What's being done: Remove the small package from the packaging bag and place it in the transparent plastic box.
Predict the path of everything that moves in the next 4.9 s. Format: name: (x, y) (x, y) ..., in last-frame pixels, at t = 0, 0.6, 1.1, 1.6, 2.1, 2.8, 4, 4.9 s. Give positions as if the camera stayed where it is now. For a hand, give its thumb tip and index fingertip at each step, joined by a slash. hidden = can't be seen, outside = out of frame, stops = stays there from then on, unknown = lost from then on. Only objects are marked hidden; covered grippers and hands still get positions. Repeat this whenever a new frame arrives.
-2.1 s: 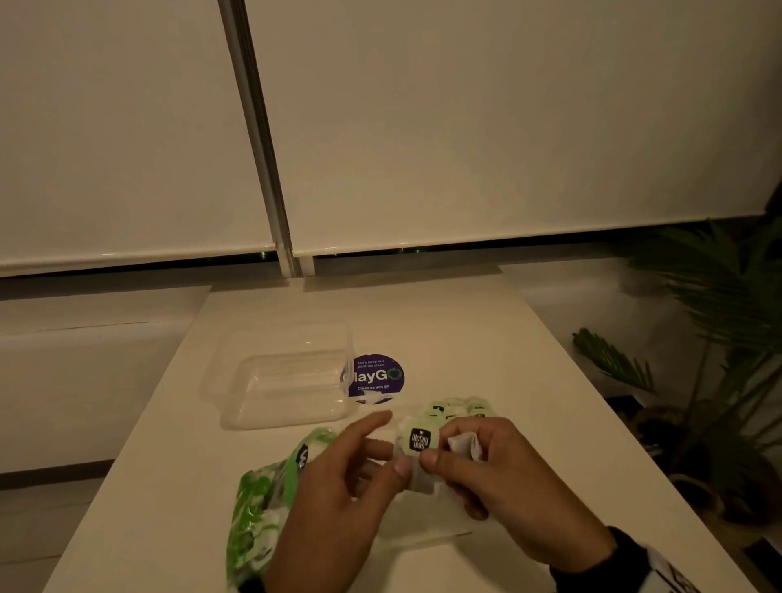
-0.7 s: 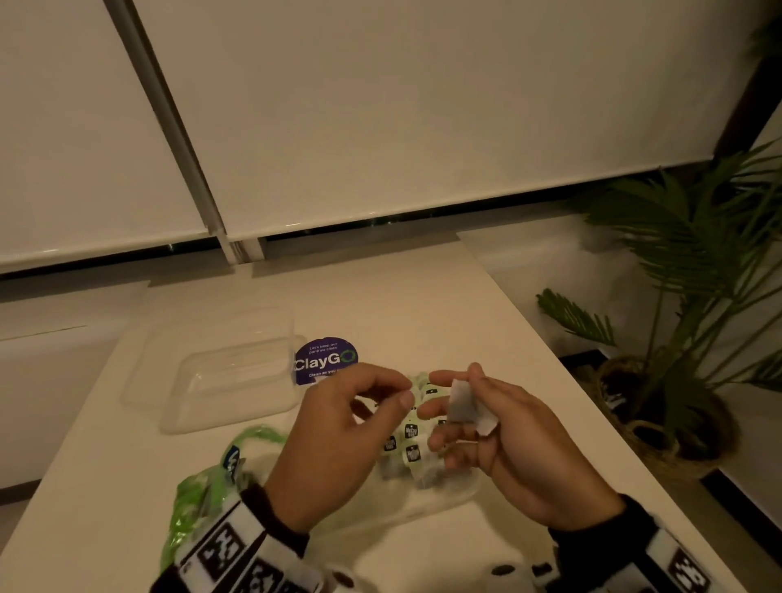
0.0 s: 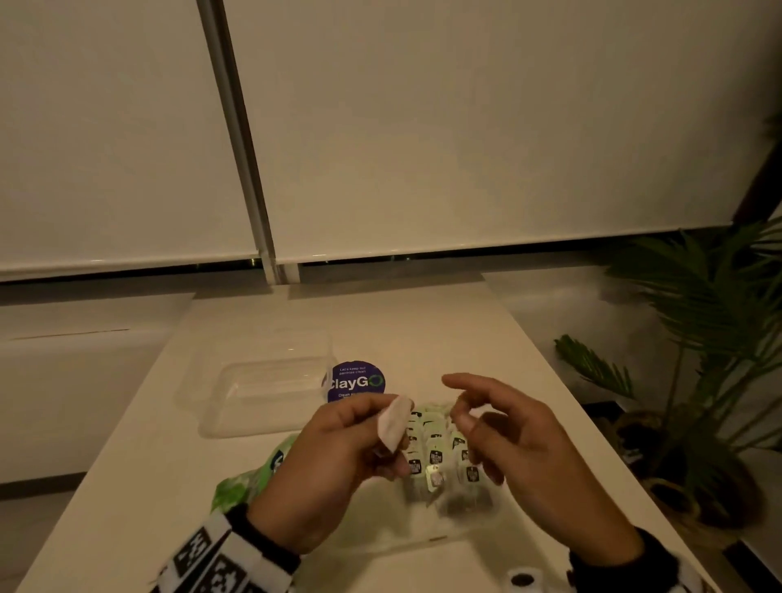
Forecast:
small tea bag with green tag: (393, 423) (404, 427) (413, 411) (415, 432) (391, 469) (446, 396) (426, 480) (422, 482)
left hand: (404, 417)/(416, 414) (391, 406)/(402, 418) (413, 458)/(416, 475) (379, 403)/(394, 423) (393, 389)/(411, 410) (406, 534)/(441, 506) (382, 446)/(381, 434) (370, 473)/(382, 473)
right hand: (459, 409)/(446, 375) (420, 414)/(408, 406) (428, 401)/(416, 399) (420, 427)/(414, 414) (378, 463)/(361, 451) (433, 377)/(421, 393) (393, 474)/(378, 481) (396, 480)/(374, 461)

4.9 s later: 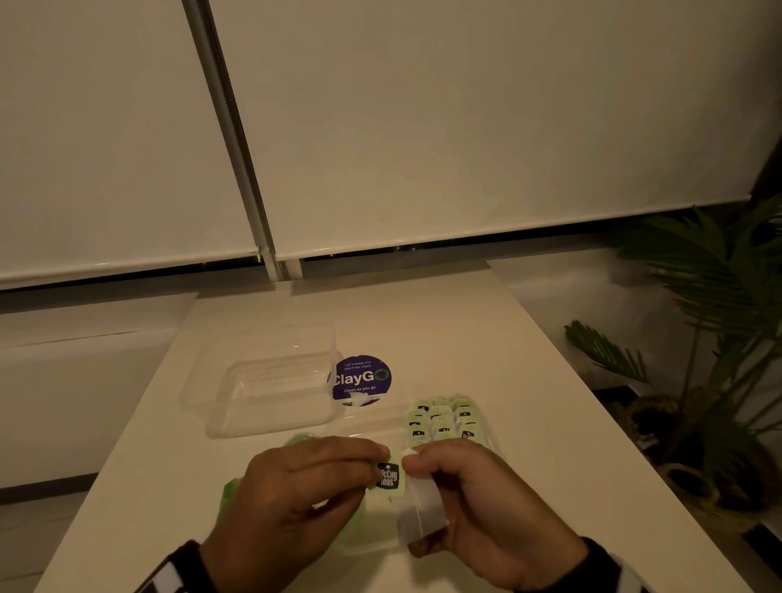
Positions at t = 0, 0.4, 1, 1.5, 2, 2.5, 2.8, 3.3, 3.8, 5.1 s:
green and clear plastic packaging bag: (235, 495) (235, 495) (235, 495) (235, 495) (235, 495) (235, 495) (235, 495) (235, 495) (261, 534) (264, 548)
small tea bag with green tag: (418, 499) (414, 494) (410, 490) (413, 481) (422, 471) (465, 481) (433, 488) (421, 483) stops
left hand: (372, 476)/(385, 475) (364, 475)/(402, 476) (396, 474)/(394, 442) (397, 460)/(391, 435) (409, 457)/(405, 430) (388, 468)/(380, 450) (386, 490)/(385, 482) (363, 498)/(362, 481) (241, 509)/(247, 469) (239, 528)/(244, 494)
right hand: (400, 483)/(377, 463) (406, 436)/(381, 456) (409, 456)/(401, 456) (418, 456)/(398, 451) (423, 449)/(406, 426) (471, 473)/(464, 465) (432, 476)/(424, 466) (438, 435)/(417, 435) (328, 471)/(315, 467) (311, 517)/(311, 522)

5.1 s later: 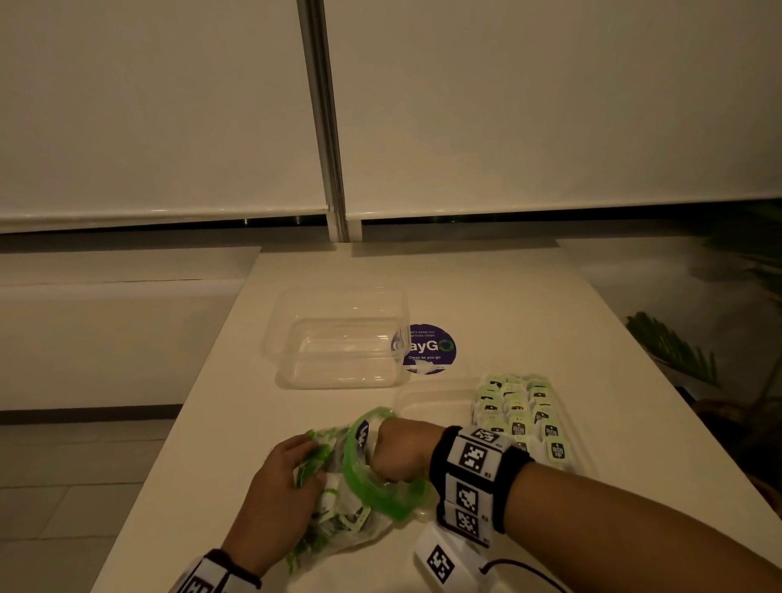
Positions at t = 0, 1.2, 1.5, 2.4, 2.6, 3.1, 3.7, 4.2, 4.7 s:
green and clear plastic packaging bag: (346, 492) (359, 483) (373, 479) (384, 480) stops
small tea bag with green tag: hidden (417, 439) (423, 438) (397, 378) (406, 386) (507, 402) (517, 460) (459, 396) (460, 385)
left hand: (318, 470)/(320, 439) (326, 464)/(319, 433) (368, 428)/(367, 395) (391, 392)/(398, 378) (405, 399)/(407, 388) (391, 412)/(394, 396) (399, 417)/(402, 402) (404, 417)/(408, 403) (403, 421)/(410, 407)
right hand: (389, 470)/(393, 474) (415, 436)/(452, 426) (418, 440)/(463, 433) (417, 382)/(419, 359) (398, 365)/(388, 353) (506, 382)/(501, 387) (507, 449)/(508, 451) (454, 384)/(453, 387) (461, 373)/(459, 377)

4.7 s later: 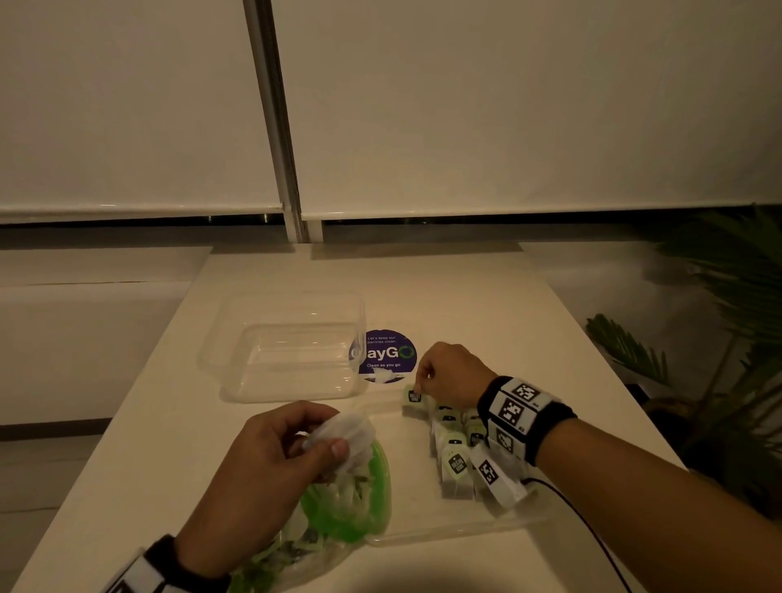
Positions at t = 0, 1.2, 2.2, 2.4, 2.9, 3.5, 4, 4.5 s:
small tea bag with green tag: (345, 439) (345, 443) (347, 436) (344, 411) (348, 411) (403, 417) (418, 424) (418, 417)
left hand: (346, 449)/(353, 434) (345, 452)/(352, 437) (344, 438)/(352, 422) (336, 420)/(345, 399) (351, 418)/(343, 397) (316, 408)/(329, 400) (316, 415)/(326, 414) (319, 415)/(332, 414)
right hand: (419, 385)/(416, 389) (440, 479)/(433, 450) (433, 472)/(405, 438) (381, 416)/(375, 398) (361, 381)/(354, 389) (414, 397)/(403, 370) (417, 405)/(402, 408) (416, 393)/(404, 393)

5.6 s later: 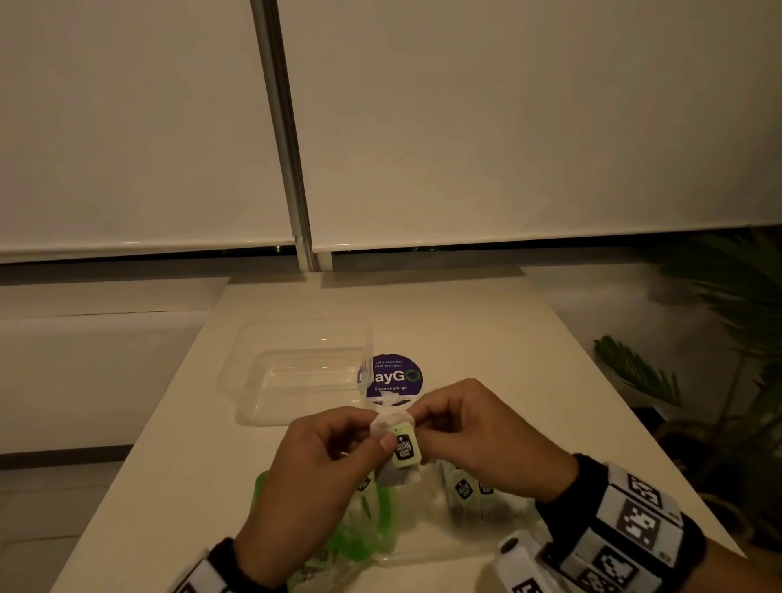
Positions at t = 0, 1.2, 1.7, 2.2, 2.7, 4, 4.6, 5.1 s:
small tea bag with green tag: (397, 446) (425, 451) hidden hidden hidden hidden hidden (418, 430)
small tea bag with green tag: (358, 488) (358, 488) (358, 488) (358, 486) (380, 451) (422, 450) (422, 455) (422, 458)
left hand: (402, 435)/(403, 422) (337, 436)/(348, 432) (341, 469)/(325, 444) (330, 464)/(322, 449) (376, 446)/(383, 442) (349, 445)/(359, 426) (348, 462)/(360, 446) (347, 467)/(361, 445)
right hand: (400, 439)/(386, 432) (430, 425)/(419, 416) (379, 484)/(361, 465) (357, 455)/(365, 469) (377, 412)/(378, 425) (417, 434)/(414, 427) (420, 444)/(421, 437) (448, 431)/(443, 438)

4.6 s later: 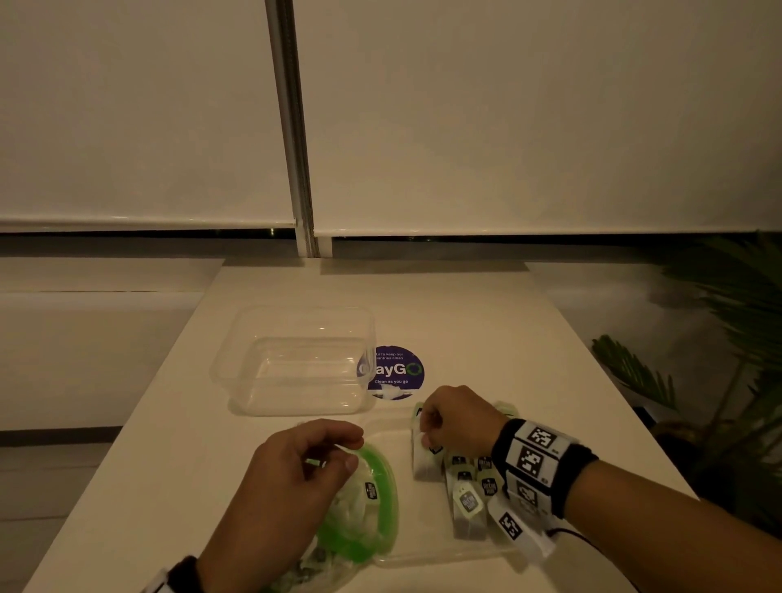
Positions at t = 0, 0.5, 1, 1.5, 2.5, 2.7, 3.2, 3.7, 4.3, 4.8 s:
small tea bag with green tag: (365, 494) (365, 494) (365, 494) (365, 494) (381, 430) (397, 424) (401, 426) (433, 524) (424, 526) (430, 481)
left hand: (352, 461)/(366, 445) (352, 467)/(369, 445) (360, 472)/(376, 459) (339, 467)/(353, 457) (408, 494)/(389, 429) (386, 451)/(401, 440) (383, 434)/(406, 426) (359, 414)/(371, 411) (391, 466)/(402, 468) (431, 483)/(443, 478)
right hand: (423, 441)/(424, 433) (453, 430)/(448, 437) (468, 524)/(451, 476) (458, 502)/(451, 489) (392, 413)/(402, 443) (399, 395)/(401, 430) (402, 380)/(404, 429) (425, 424)/(439, 444) (436, 501)/(439, 486) (433, 485)/(437, 464)

